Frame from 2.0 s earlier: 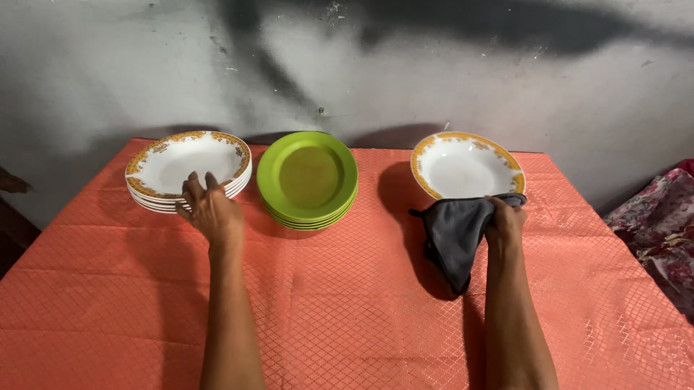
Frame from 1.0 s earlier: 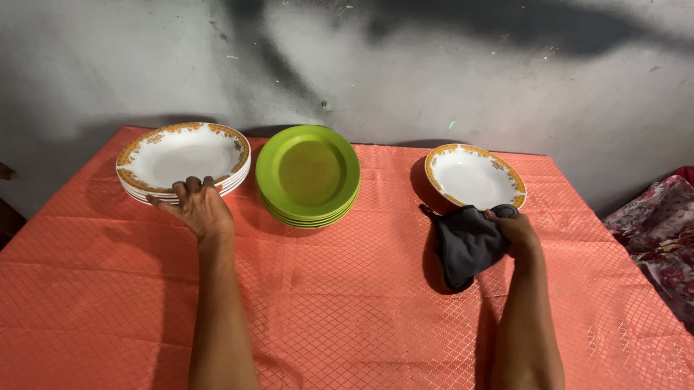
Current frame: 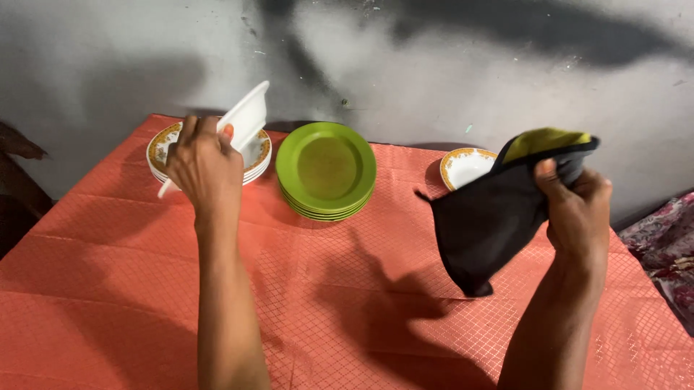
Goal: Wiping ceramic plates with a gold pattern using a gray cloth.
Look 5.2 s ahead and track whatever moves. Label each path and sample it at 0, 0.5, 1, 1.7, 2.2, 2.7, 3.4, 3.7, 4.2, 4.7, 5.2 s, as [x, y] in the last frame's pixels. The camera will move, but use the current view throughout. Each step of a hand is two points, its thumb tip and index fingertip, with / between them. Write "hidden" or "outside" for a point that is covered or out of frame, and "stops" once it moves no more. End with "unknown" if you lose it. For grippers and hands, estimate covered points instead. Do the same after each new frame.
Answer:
gray and yellow cloth: [501, 211] [417, 233] [477, 233] [471, 263] [491, 255] [403, 270] [470, 237] [460, 219] [448, 175] [436, 216] [451, 281]
white plate with gold pattern: [226, 132] [401, 199] [464, 204] [493, 167] [472, 194] [420, 127] [446, 210] [428, 187] [406, 167] [404, 152] [436, 150]
left hand: [226, 132]/[221, 131] [403, 192]/[403, 185] [433, 189]/[430, 194] [421, 176]/[421, 181] [422, 177]/[408, 207] [361, 156]/[371, 159] [405, 169]/[403, 193] [377, 160]/[389, 178] [345, 131]/[354, 137] [343, 124]/[351, 140] [339, 134]/[329, 127]
right hand: [540, 159]/[538, 175] [432, 196]/[434, 198] [541, 144]/[513, 181] [518, 152]/[494, 182] [537, 148]/[513, 163] [424, 177]/[406, 197] [470, 161]/[516, 137] [399, 190]/[406, 150] [445, 195]/[442, 150] [351, 254]/[351, 187] [476, 182]/[508, 158]

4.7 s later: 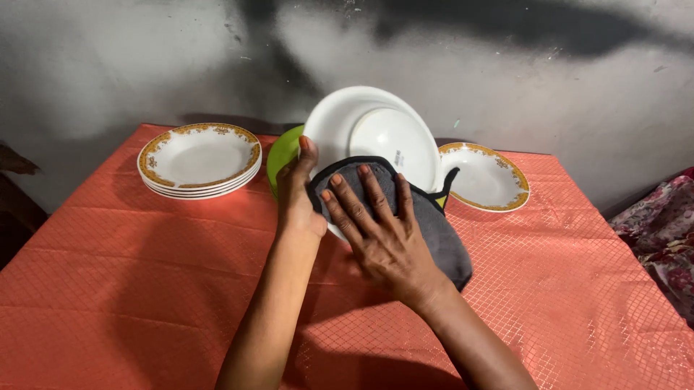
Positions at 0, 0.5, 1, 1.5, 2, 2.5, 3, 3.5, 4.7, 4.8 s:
gray and yellow cloth: [412, 217] [432, 280] [440, 275] [455, 203] [381, 236] [394, 230] [386, 236] [414, 215] [428, 179] [422, 197]
white plate with gold pattern: [371, 157] [405, 153] [385, 173] [389, 203] [400, 199] [385, 166] [410, 176] [435, 218] [390, 165] [409, 178]
left hand: [314, 132]/[324, 147] [311, 141]/[304, 134] [323, 137]/[323, 149] [352, 164]/[352, 184] [333, 153]/[355, 183] [319, 138]/[334, 155] [346, 152]/[363, 184] [388, 176]/[393, 207] [329, 146]/[345, 184] [341, 151]/[355, 191]
right hand: [332, 260]/[326, 194] [450, 180]/[478, 155] [439, 174]/[450, 179] [464, 172]/[455, 161] [360, 237]/[355, 231] [384, 205]/[409, 184] [380, 198]/[377, 198] [398, 180]/[400, 170] [410, 172]/[415, 164] [397, 173]/[399, 158]

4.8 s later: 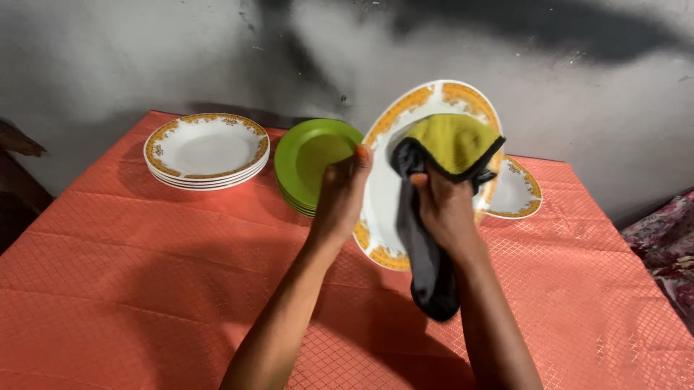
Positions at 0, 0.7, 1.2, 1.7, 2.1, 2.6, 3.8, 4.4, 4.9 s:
gray and yellow cloth: [439, 195] [452, 180] [412, 208] [445, 229] [410, 256] [410, 244] [488, 226] [487, 235] [502, 251]
white plate with gold pattern: [427, 175] [394, 156] [426, 195] [413, 199] [393, 133] [379, 117] [493, 178] [490, 175] [472, 175]
left hand: [359, 144]/[370, 185] [312, 122]/[335, 156] [361, 153]/[375, 194] [387, 167]/[381, 198] [337, 151]/[345, 146] [321, 152]/[321, 147] [229, 179]/[228, 176] [223, 181]/[226, 180] [231, 165]/[222, 166]
right hand: [415, 169]/[417, 154] [458, 198]/[454, 198] [377, 209]/[368, 197] [487, 147]/[487, 149] [436, 174]/[436, 179] [433, 219]/[441, 220] [508, 199]/[518, 206] [510, 198]/[518, 213] [524, 194]/[552, 204]

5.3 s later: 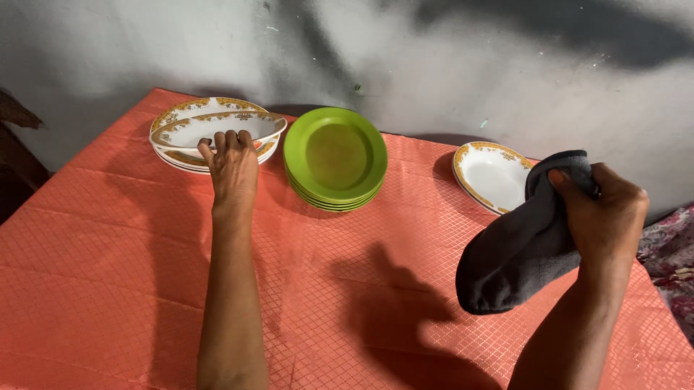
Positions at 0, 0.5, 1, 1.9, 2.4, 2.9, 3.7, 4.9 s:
gray and yellow cloth: [523, 238] [517, 235] [557, 205] [490, 229] [479, 244] [517, 241] [449, 219] [484, 208]
white plate with gold pattern: [217, 130] [219, 131] [254, 113] [459, 205] [436, 118] [449, 196] [407, 119] [446, 151]
left hand: [242, 144]/[242, 144] [234, 139]/[240, 139] [249, 106]/[250, 107] [434, 181]/[432, 179] [351, 119]/[353, 119] [403, 151]/[368, 175] [350, 99]/[364, 108] [401, 129]/[404, 157]
right hand: [557, 178]/[602, 206] [552, 175]/[594, 206] [640, 165]/[642, 184] [512, 158]/[507, 182] [465, 179]/[497, 158] [540, 152]/[548, 184] [492, 161]/[484, 162] [416, 199]/[423, 173]

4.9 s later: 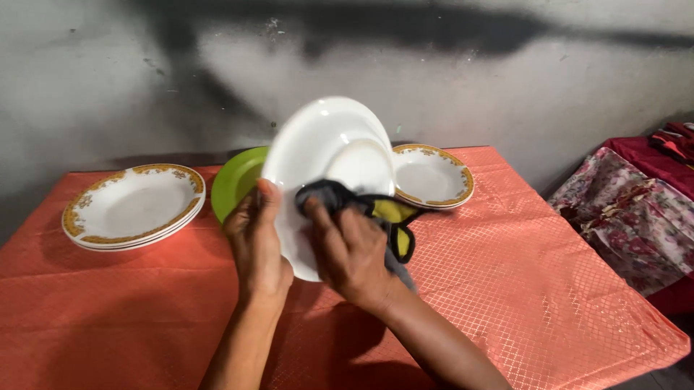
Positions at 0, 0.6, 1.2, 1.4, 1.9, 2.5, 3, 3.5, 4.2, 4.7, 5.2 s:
gray and yellow cloth: [371, 222] [384, 291] [356, 231] [347, 207] [343, 227] [337, 256] [365, 257] [380, 232] [339, 228] [333, 221] [377, 192]
white plate with gold pattern: [327, 179] [336, 156] [327, 179] [360, 190] [330, 177] [317, 173] [391, 222] [352, 216] [276, 161] [349, 193] [338, 189]
left hand: [277, 171]/[288, 195] [229, 182]/[195, 146] [264, 167]/[269, 184] [288, 176]/[302, 202] [239, 163]/[275, 180] [245, 166]/[276, 188] [347, 195]/[359, 223] [314, 186]/[318, 223] [175, 162]/[221, 173] [274, 177]/[298, 206] [259, 176]/[278, 210]
right hand: [310, 231]/[307, 206] [404, 185]/[432, 182] [360, 184]/[376, 135] [305, 217]/[308, 168] [311, 246]/[295, 252] [349, 210]/[333, 202] [369, 177]/[383, 185] [417, 160]/[412, 140] [320, 244]/[300, 246] [289, 226]/[287, 200] [354, 181]/[349, 150]

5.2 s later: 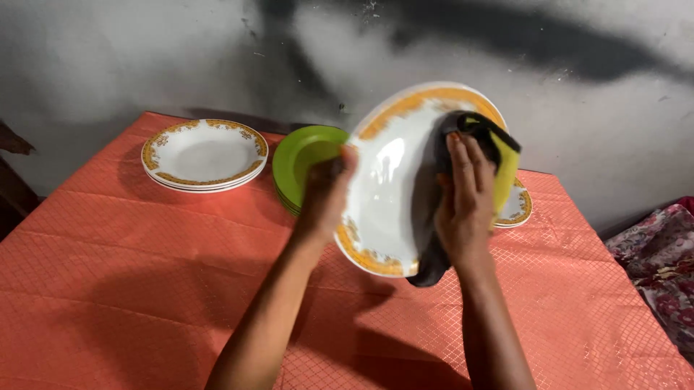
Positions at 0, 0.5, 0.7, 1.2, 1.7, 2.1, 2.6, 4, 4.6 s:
gray and yellow cloth: [461, 190] [434, 212] [430, 287] [460, 216] [426, 211] [412, 227] [434, 182] [499, 176] [451, 207]
white plate with gold pattern: [421, 179] [411, 158] [429, 163] [380, 153] [421, 200] [388, 150] [379, 159] [418, 179] [403, 162]
left hand: [348, 149]/[354, 186] [320, 128]/[351, 137] [333, 132]/[358, 122] [312, 130]/[327, 134] [395, 172]/[397, 208] [326, 139]/[351, 163] [343, 129]/[359, 139] [353, 144]/[366, 163] [316, 124]/[337, 147]
right hand: [439, 174]/[442, 142] [372, 249]/[373, 199] [461, 226]/[485, 195] [474, 166]/[496, 156] [438, 185]/[433, 137] [449, 178]/[458, 144] [418, 212]/[440, 168] [453, 166]/[472, 127] [444, 232]/[404, 200]

